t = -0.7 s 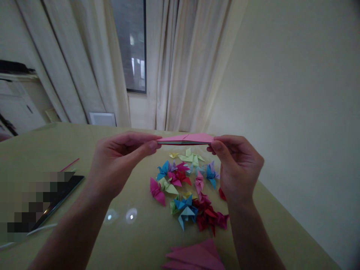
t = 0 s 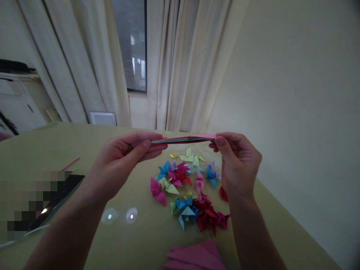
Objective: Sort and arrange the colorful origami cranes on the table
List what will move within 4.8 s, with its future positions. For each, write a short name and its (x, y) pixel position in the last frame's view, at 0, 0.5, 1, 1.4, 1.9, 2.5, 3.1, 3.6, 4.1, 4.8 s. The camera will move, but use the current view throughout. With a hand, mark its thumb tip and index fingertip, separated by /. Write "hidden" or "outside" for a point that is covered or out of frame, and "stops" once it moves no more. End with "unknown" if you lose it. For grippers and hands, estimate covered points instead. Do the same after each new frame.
pink-topped stack of paper planes: (184, 139) (195, 156) (231, 240) (212, 260) (202, 261) (201, 256) (192, 258) hidden hidden (192, 252)
small pale green origami crane: hidden hidden (147, 153) (147, 153) (147, 153) (147, 153) (148, 152) (156, 153) (163, 153) (159, 154)
small yellow origami crane: (174, 155) (174, 155) (174, 155) (174, 155) (174, 155) (174, 155) (174, 155) (174, 155) (167, 157) (163, 156)
left hand: (153, 141)/(157, 137) (169, 157)/(169, 152) (217, 241)/(225, 245) (191, 259)/(199, 245) (185, 257)/(187, 248) (192, 264)/(190, 247) (150, 154)/(150, 147) (168, 150)/(169, 149) (168, 156)/(166, 154) (162, 157)/(160, 154)
right hand: (215, 137)/(219, 136) (220, 148)/(225, 150) (256, 231)/(254, 235) outside outside outside outside/(210, 258) unknown

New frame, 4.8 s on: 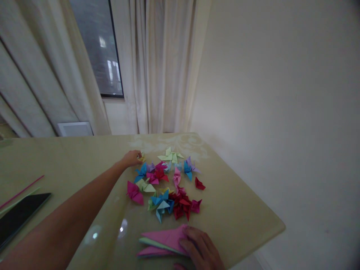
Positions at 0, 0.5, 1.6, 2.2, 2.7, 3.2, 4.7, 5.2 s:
small pale green origami crane: (139, 157) hidden (174, 183) (174, 183) (174, 183) (174, 183) hidden hidden
small yellow origami crane: (142, 159) (141, 160) (173, 202) (173, 202) (173, 202) (158, 197) stops
magenta origami crane: (135, 193) (135, 193) (132, 186) (128, 175) stops
left hand: (142, 161)/(140, 157) (143, 160)/(140, 158) (144, 197)/(141, 204) (150, 180)/(152, 183) (171, 212)/(174, 186) (153, 201)/(154, 188) (140, 200)/(146, 183) (122, 183)/(123, 173)
right hand: (177, 262)/(180, 242) (177, 262)/(180, 243) (178, 262)/(180, 243) (176, 267)/(180, 243) (178, 210)/(179, 188) (163, 199)/(163, 183) (183, 188)/(188, 171) (184, 201)/(188, 182)

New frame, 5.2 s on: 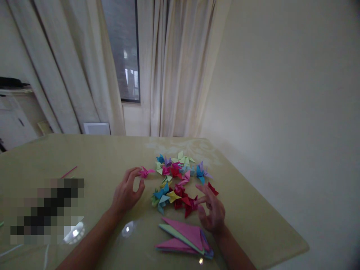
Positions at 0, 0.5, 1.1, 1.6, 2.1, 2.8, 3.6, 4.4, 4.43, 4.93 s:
pink-topped stack of paper planes: (186, 233) (186, 233) (192, 229) (185, 213) (142, 173) (136, 169) (126, 174) hidden hidden hidden
pink and blue stack of paper planes: (180, 246) (180, 246) (180, 246) (180, 246) (162, 225) (176, 208) (177, 148) (173, 153) (173, 153) (168, 157)
pile of colorful origami cranes: (177, 184) (177, 184) (176, 183) (167, 182) (161, 187) stops
left hand: (142, 180)/(143, 171) (156, 205)/(170, 190) (188, 239)/(192, 227) (178, 217)/(184, 205) (146, 175)/(143, 167) (138, 171)/(138, 171) (135, 170)/(129, 174) (130, 171)/(126, 167) (130, 171)/(127, 167) (135, 171)/(133, 168)
right hand: (200, 203)/(205, 184) (216, 190)/(220, 173) (189, 165)/(195, 157) (158, 159)/(160, 157) (165, 230)/(168, 203) (182, 210)/(180, 210) (178, 154)/(179, 159) (168, 151)/(175, 153) (168, 150)/(175, 153) (171, 151)/(172, 146)

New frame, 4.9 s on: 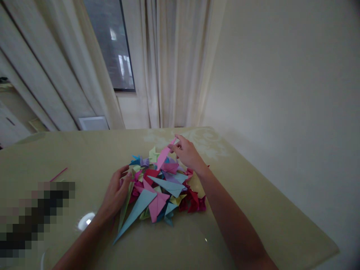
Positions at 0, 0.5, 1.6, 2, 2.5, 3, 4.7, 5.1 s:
pile of colorful origami cranes: (162, 189) (165, 185) (167, 174) (162, 175) (167, 172) (165, 173) (167, 176) (171, 173)
blue origami crane: hidden hidden hidden hidden (149, 188) (145, 192) (171, 213) (171, 213)
left hand: (130, 171)/(130, 166) (155, 216)/(151, 178) (161, 161)/(157, 154) (154, 226)/(153, 186) (180, 192)/(191, 181) (154, 156)/(154, 161) unknown
right hand: (170, 145)/(172, 139) (185, 165)/(195, 153) (188, 215)/(192, 176) (173, 172)/(177, 155) (189, 170)/(187, 160) (176, 194)/(176, 162) (171, 192)/(173, 163) (182, 171)/(182, 160)

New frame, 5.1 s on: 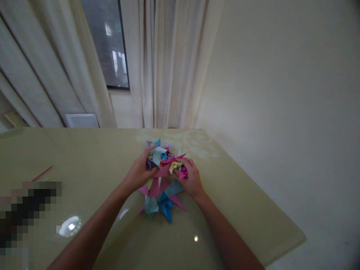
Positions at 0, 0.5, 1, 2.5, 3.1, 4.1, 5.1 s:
left hand: (161, 166)/(158, 147) (146, 157)/(144, 150) (155, 206)/(162, 167) unknown
right hand: (175, 170)/(175, 160) (177, 169)/(185, 153) (161, 165)/(162, 144) (178, 183)/(171, 154) (167, 164)/(164, 160) (171, 180)/(166, 158) unknown

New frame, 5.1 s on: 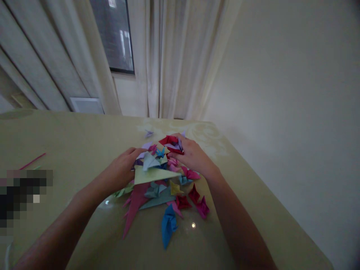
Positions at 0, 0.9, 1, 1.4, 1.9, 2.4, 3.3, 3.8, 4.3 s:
left hand: (141, 169)/(148, 152) (160, 182)/(159, 160) (158, 178)/(159, 161) (154, 161)/(154, 146) (149, 152)/(149, 146) (152, 170)/(153, 149) (152, 167)/(157, 155) (152, 155)/(151, 141) (152, 159)/(152, 144)

